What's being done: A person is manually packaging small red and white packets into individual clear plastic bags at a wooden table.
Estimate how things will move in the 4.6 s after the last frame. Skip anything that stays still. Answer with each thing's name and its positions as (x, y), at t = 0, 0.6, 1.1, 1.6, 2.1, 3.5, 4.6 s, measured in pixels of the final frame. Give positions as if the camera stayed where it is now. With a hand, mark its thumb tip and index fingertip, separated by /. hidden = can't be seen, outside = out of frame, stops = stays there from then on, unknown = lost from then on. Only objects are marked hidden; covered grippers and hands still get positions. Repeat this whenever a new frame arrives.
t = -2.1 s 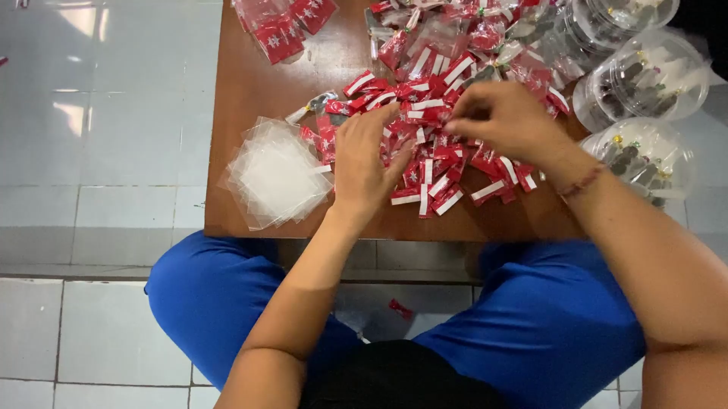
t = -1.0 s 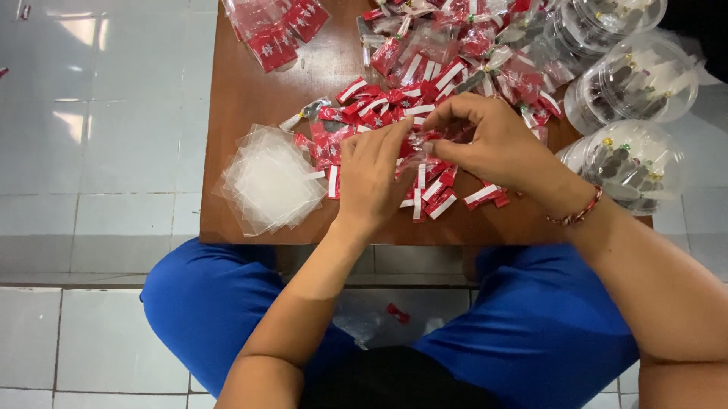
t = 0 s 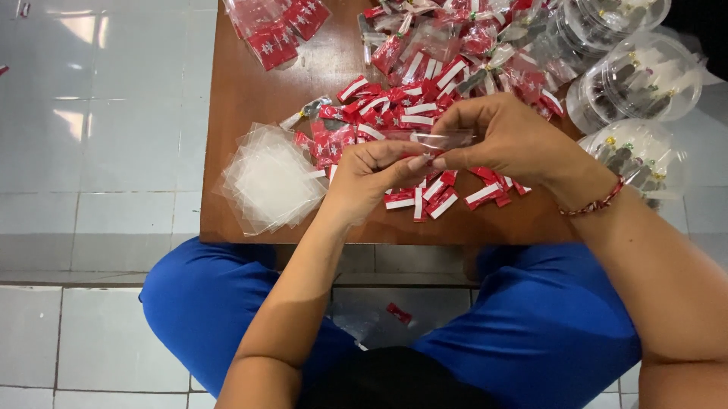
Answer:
clear plastic bag: (437, 149) (445, 155) (440, 154) (417, 126) (405, 122) (424, 131) (429, 140)
red and white packet: (423, 159) (427, 167) (427, 168) (405, 145) (396, 142) (409, 151) (416, 155)
red and white packet: hidden hidden hidden hidden (445, 142) (457, 115) (435, 129)
left hand: (423, 160)/(425, 145) (425, 164)/(433, 153) (426, 169)/(430, 146) (398, 153)/(407, 131) (388, 150)/(395, 127) (401, 160)/(408, 134) (415, 171)/(427, 147)
right hand: (435, 168)/(431, 143) (424, 169)/(429, 151) (425, 161)/(427, 148) (470, 90)/(464, 95) (436, 150)/(456, 154) (460, 120)/(446, 108) (445, 145)/(434, 104)

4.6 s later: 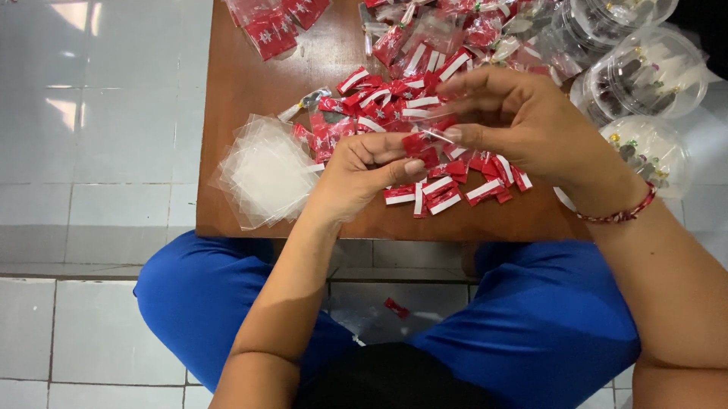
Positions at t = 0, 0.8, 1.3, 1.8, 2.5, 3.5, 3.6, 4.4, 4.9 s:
clear plastic bag: (432, 134) (437, 153) (440, 151) (416, 140) (406, 146) (403, 141) (406, 143) stops
red and white packet: (419, 149) (436, 168) (435, 172) (413, 158) (401, 166) (392, 159) (395, 160) (395, 161) (404, 165)
red and white packet: (439, 123) (415, 157) (417, 154) (394, 143) (384, 151) (382, 141) (383, 142) (385, 143) (391, 145)
red and white packet: hidden hidden hidden hidden hidden (489, 71) (476, 87) (468, 104) (440, 122)
left hand: (418, 166)/(430, 141) (428, 173)/(439, 149) (424, 169)/(434, 143) (406, 155)/(417, 136) (398, 159)/(397, 138) (391, 152)/(398, 135) (392, 154)/(399, 134) (392, 155)/(400, 137) (397, 158)/(404, 139)
right hand: (448, 139)/(438, 97) (449, 149)/(435, 154) (439, 160)/(443, 156) (445, 150)/(423, 117) (451, 173)/(458, 149) (506, 78)/(510, 75) (492, 91)/(489, 81) (488, 100)/(479, 89) (446, 129)/(458, 109)

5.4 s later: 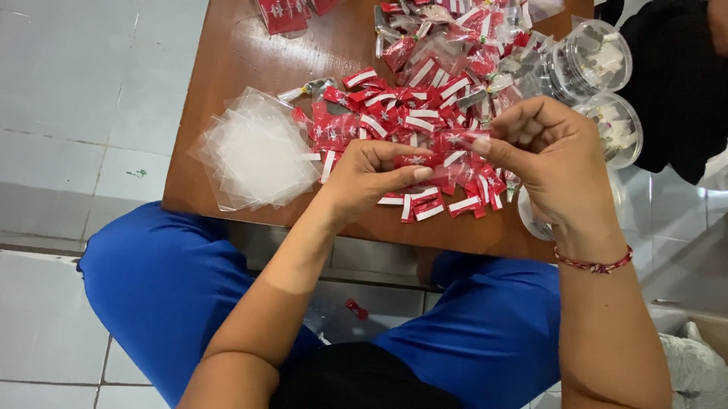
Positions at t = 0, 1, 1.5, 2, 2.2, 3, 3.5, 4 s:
clear plastic bag: (437, 158) (451, 169) (454, 176) (449, 188) (445, 185) (443, 152) (439, 162) (438, 176)
red and white packet: (423, 178) (436, 194) (437, 201) (438, 208) (436, 204) (435, 181) (431, 188) (435, 201)
red and white packet: (416, 160) (433, 179) (436, 186) (438, 194) (438, 192) (437, 168) (433, 176) (436, 189)
red and white packet: (462, 140) (437, 160) (432, 167) (429, 174) (432, 172) (439, 154) (437, 164) (437, 173)
left hand: (426, 173)/(433, 157) (435, 179)/(441, 184) (442, 186)/(451, 187) (436, 189)/(446, 177) (434, 185)/(442, 175) (425, 162)/(428, 147) (427, 160)/(429, 157) (430, 170)/(431, 168)
right hand: (472, 145)/(494, 130) (450, 164)/(456, 153) (451, 168)/(456, 159) (445, 175)/(451, 168) (455, 173)/(443, 167) (455, 161)/(452, 154) (438, 170)/(444, 136) (441, 175)/(445, 151)

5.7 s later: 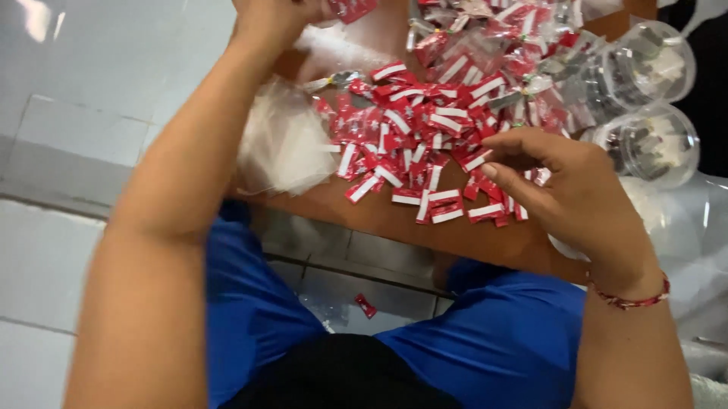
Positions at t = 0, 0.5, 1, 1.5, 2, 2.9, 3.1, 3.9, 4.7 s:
clear plastic bag: hidden (291, 140) (286, 131) (268, 108) (416, 149) (447, 150) (446, 143) (452, 150) (443, 161)
right hand: (487, 173)/(483, 148) (481, 185)/(479, 157) (488, 185)/(485, 157) (490, 182)/(487, 157) (457, 179)/(459, 131) (445, 172)/(462, 139) (450, 155)/(457, 138) (473, 154)/(449, 148) (452, 169)/(426, 142)

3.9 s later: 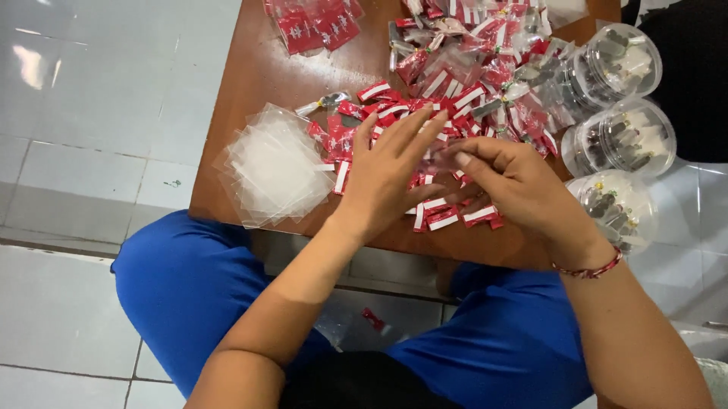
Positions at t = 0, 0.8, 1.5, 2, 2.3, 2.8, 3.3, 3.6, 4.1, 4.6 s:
clear plastic bag: (438, 159) (431, 169) (435, 169) (419, 150) (407, 135) (412, 137) (416, 138) (420, 141) (427, 158) (430, 145)
red and white packet: hidden hidden hidden hidden hidden (468, 151) (483, 120) (463, 137) (459, 138) (481, 121)
left hand: (442, 188)/(443, 118) (440, 173)/(441, 144) (437, 180)/(445, 142) (433, 165)/(422, 124) (421, 152)/(408, 109) (427, 153)/(413, 108) (431, 157)/(415, 110) (434, 158)/(416, 112) (449, 185)/(425, 146) (422, 157)/(420, 120)
right hand: (458, 161)/(435, 157) (438, 176)/(413, 153) (449, 156)/(427, 157) (487, 124)/(474, 131) (490, 149)/(482, 136) (462, 165)/(462, 151) (493, 136)/(494, 125) (473, 150)/(471, 142) (471, 148)/(467, 140) (492, 133)/(489, 121)

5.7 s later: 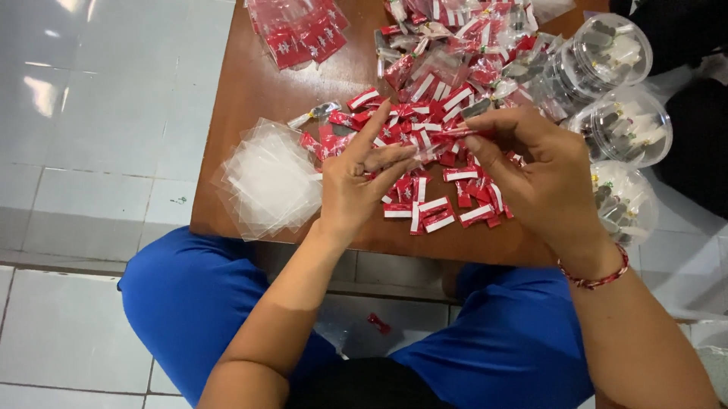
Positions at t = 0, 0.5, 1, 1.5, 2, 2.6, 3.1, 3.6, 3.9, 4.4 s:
clear plastic bag: (421, 145) (425, 149) (423, 150) (432, 174) (442, 183) (453, 162) (448, 170) (456, 174) (427, 146) (419, 145)
red and white packet: (455, 133) (457, 141) (452, 151) (449, 166) (447, 185) (442, 176) (447, 185) (441, 186) (421, 163) (410, 156)
left hand: (411, 162)/(383, 106) (410, 163)/(382, 107) (410, 165)/(383, 106) (420, 185)/(415, 127) (430, 194)/(431, 131) (427, 178)/(436, 159) (433, 181)/(439, 163) (431, 179)/(437, 162) (411, 159)/(414, 146) (401, 151)/(404, 139)
right hand: (469, 144)/(470, 126) (476, 144)/(471, 132) (473, 155)/(463, 144) (466, 170)/(455, 161) (448, 197)/(432, 171) (457, 180)/(454, 155) (441, 184)/(442, 176) (449, 190)/(450, 175) (463, 154)/(454, 145) (460, 183)/(459, 172)

